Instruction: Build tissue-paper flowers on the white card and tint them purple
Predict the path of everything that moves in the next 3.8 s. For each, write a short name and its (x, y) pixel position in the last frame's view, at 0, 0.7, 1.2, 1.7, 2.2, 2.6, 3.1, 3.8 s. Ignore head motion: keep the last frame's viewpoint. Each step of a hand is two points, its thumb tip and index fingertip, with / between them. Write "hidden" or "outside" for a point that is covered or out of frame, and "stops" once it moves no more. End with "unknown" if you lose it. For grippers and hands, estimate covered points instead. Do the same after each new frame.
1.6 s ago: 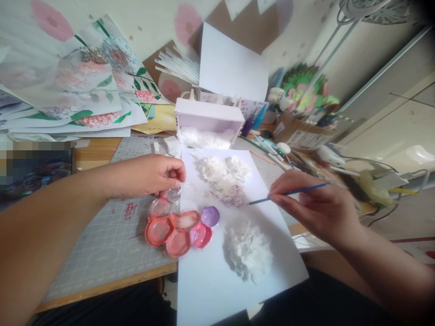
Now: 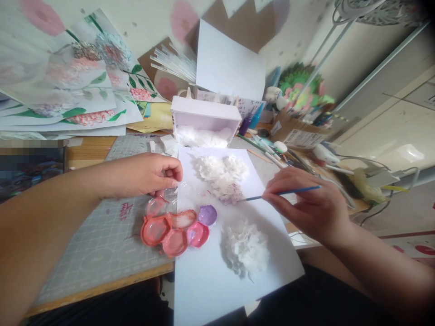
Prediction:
thin blue paintbrush: (277, 195) (278, 194) (284, 190) (285, 185) (278, 187) (282, 184) stops
right hand: (265, 196)/(268, 197) (264, 196)/(268, 199) (273, 191)/(278, 194) (274, 186)/(280, 190) (266, 188)/(277, 194) (269, 184)/(282, 190) (270, 184)/(281, 192) (270, 184)/(278, 191)

